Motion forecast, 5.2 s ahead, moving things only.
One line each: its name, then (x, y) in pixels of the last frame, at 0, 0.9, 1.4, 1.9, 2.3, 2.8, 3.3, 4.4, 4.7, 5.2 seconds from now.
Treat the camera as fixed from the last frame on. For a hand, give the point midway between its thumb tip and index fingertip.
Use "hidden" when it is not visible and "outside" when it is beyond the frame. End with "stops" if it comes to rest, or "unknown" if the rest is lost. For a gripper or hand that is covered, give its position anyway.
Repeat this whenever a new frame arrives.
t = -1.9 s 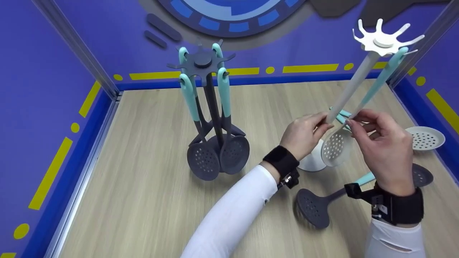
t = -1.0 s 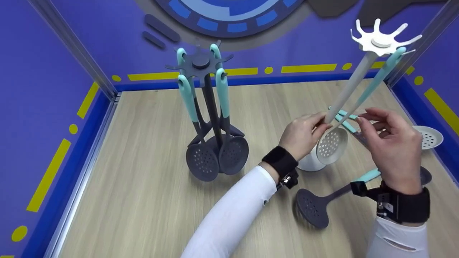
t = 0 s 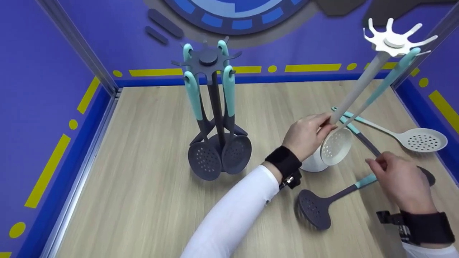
white skimmer with teal handle: (366, 105) (366, 105) (366, 105) (366, 105) (366, 105) (366, 105) (364, 106) (366, 99) (364, 94) (361, 87)
dark round skimmer with teal handle: (344, 191) (340, 190) (341, 188) (348, 175) (355, 169) (362, 169) (374, 163) (382, 160) (384, 156) (392, 143)

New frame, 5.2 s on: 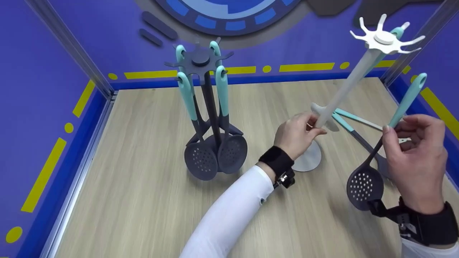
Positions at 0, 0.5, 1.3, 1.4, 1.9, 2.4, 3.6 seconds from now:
dark round skimmer with teal handle: (383, 139) (391, 122) (390, 116) (388, 116) (383, 117) (376, 116) (363, 109)
right hand: (396, 126) (407, 110) (402, 102) (400, 102) (395, 103) (388, 105) (373, 104)

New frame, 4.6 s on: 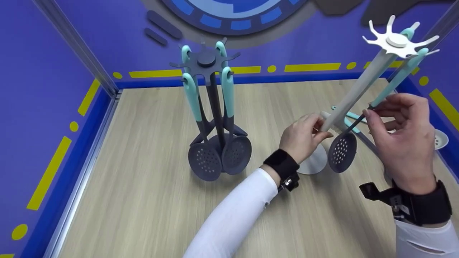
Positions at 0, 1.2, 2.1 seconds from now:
right hand: (377, 108) (380, 109) (396, 111)

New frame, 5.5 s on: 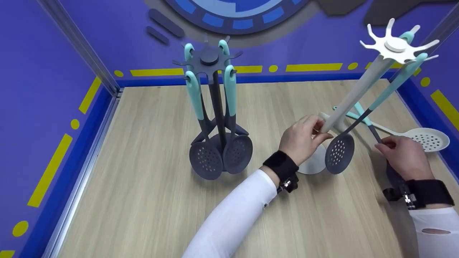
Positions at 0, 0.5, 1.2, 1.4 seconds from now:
dark perforated spoon with teal handle: (378, 139) (382, 131) (383, 128) (384, 127)
right hand: (378, 148) (383, 142) (385, 139) (386, 139)

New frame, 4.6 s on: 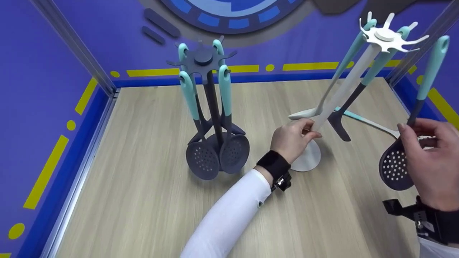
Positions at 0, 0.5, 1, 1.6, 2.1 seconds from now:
dark perforated spoon with teal handle: (415, 113) (415, 115) (395, 117) (386, 119) (381, 119)
right hand: (407, 126) (403, 131) (386, 134) (378, 137) (372, 137)

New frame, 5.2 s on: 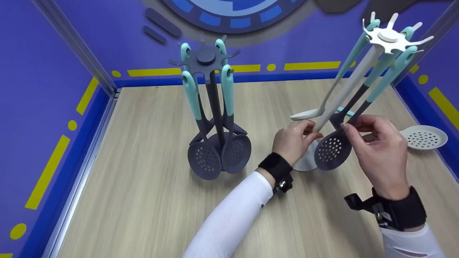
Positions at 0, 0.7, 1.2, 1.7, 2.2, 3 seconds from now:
right hand: (350, 127) (349, 127) (350, 127) (355, 129) (380, 125) (388, 123)

